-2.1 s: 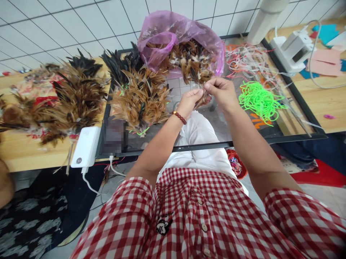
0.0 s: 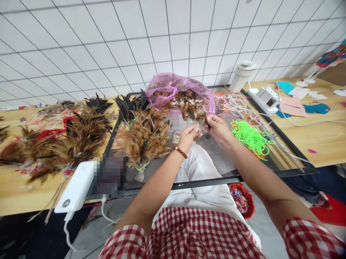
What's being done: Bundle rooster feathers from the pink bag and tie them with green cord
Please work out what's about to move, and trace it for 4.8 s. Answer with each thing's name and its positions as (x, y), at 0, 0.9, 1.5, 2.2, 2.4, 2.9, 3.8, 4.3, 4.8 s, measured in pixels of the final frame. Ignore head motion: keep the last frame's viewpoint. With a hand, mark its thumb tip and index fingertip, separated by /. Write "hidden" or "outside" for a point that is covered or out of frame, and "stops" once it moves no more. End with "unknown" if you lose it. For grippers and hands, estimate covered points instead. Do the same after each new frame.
small bunch of brown rooster feathers: (197, 132) (196, 133) (196, 132) (195, 131) (195, 131) (198, 132) (187, 129) (192, 129) (193, 129)
right hand: (205, 117)/(208, 120) (201, 127)/(198, 128) (198, 125)/(198, 131) (193, 130)/(198, 137) (195, 129)/(201, 130) (200, 127)/(201, 126) (206, 125)/(205, 124) (204, 128)/(202, 128) (206, 119)/(205, 119)

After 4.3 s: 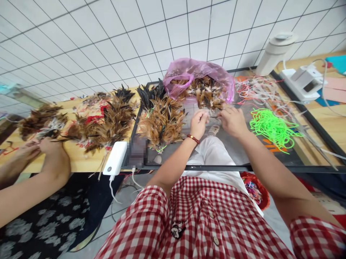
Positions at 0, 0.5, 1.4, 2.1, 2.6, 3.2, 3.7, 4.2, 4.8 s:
small bunch of brown rooster feathers: (207, 118) (207, 118) (214, 122) (196, 115) (203, 118) (209, 119) (211, 121) (214, 122) (203, 119)
left hand: (209, 111)/(208, 118) (209, 111)/(209, 117) (219, 113)/(217, 120) (194, 105)/(197, 111) (200, 109)/(202, 113) (210, 110)/(209, 116) (215, 112)/(213, 119) (219, 114)/(216, 120) (204, 106)/(204, 115)
right hand: (219, 117)/(217, 117) (222, 107)/(221, 107) (215, 114)/(216, 116) (208, 117)/(208, 118) (204, 117)/(208, 119) (213, 112)/(214, 115) (212, 109)/(215, 112) (212, 112)/(215, 116) (214, 116)/(216, 119)

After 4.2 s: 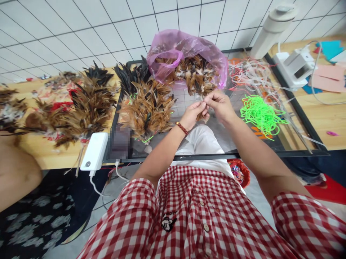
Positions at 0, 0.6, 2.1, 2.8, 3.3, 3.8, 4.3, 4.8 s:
small bunch of brown rooster feathers: (204, 110) (193, 106) (200, 109) (196, 109) stops
left hand: (210, 101)/(207, 108) (194, 92)/(194, 102) (204, 98)/(203, 106) (197, 97)/(196, 104) (192, 95)/(193, 103) stops
right hand: (202, 98)/(206, 103) (204, 103)/(207, 106) (204, 96)/(202, 95) (217, 92)/(217, 92) (222, 96)/(221, 94) (212, 88)/(208, 85) (222, 91)/(219, 87) (212, 105)/(208, 105)

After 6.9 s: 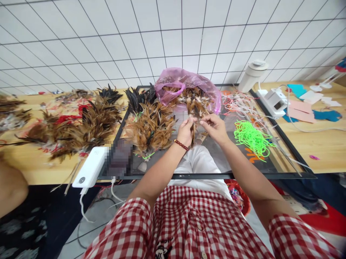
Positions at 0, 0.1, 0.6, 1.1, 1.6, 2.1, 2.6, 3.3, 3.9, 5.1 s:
small bunch of brown rooster feathers: (194, 128) (194, 128) (202, 131) (209, 125) (205, 122) (204, 132) (204, 130) (201, 130) (193, 125) (203, 131)
left hand: (195, 115)/(194, 121) (195, 115)/(194, 120) (209, 123)/(205, 129) (207, 123)/(204, 123) (203, 123)/(198, 118) (211, 128)/(208, 129) (206, 123)/(204, 128) (198, 121)/(200, 124) (184, 113)/(187, 116) (209, 124)/(207, 129)
right hand: (200, 122)/(201, 123) (197, 124)/(200, 125) (203, 123)/(202, 124) (212, 115)/(218, 115) (210, 116)/(214, 120) (202, 123)/(207, 127) (206, 120)/(205, 119) (203, 122)/(204, 123) (198, 133)/(203, 134) (205, 124)/(203, 123)

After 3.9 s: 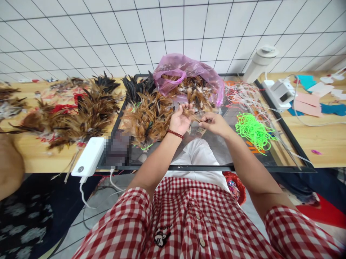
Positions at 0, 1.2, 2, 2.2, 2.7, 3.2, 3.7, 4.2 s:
small bunch of brown rooster feathers: (192, 116) (203, 123) (209, 117) (206, 121) (210, 118) (203, 121) stops
left hand: (183, 103)/(186, 107) (209, 116)/(206, 121) (195, 110)/(193, 106) (205, 113)/(205, 113) (195, 108)/(194, 111) (202, 112)/(200, 113) (204, 114)/(203, 113) (205, 116)/(204, 115)
right hand: (197, 125)/(203, 126) (205, 115)/(203, 114) (212, 107)/(214, 111) (205, 112)/(207, 114) (212, 109)/(215, 112) (203, 111)/(205, 114) (203, 111)/(204, 115) (202, 114)/(202, 114)

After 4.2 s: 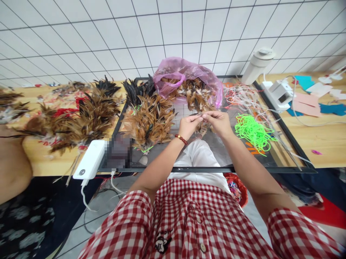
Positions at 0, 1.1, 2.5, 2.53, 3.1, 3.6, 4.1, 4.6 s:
small bunch of brown rooster feathers: (203, 124) (199, 123) (202, 124) (202, 124) (212, 118) (202, 124) (202, 125) (201, 122)
left hand: (204, 118)/(203, 117) (203, 114)/(201, 121) (206, 118)/(202, 125) (206, 118)/(202, 125) (195, 112)/(196, 115) (207, 117)/(203, 123) stops
right hand: (201, 116)/(201, 116) (203, 116)/(197, 111) (202, 118)/(200, 117) (201, 118)/(201, 118) (220, 104)/(220, 110) (203, 112)/(205, 117) (201, 115)/(202, 116) (202, 117)/(200, 116)

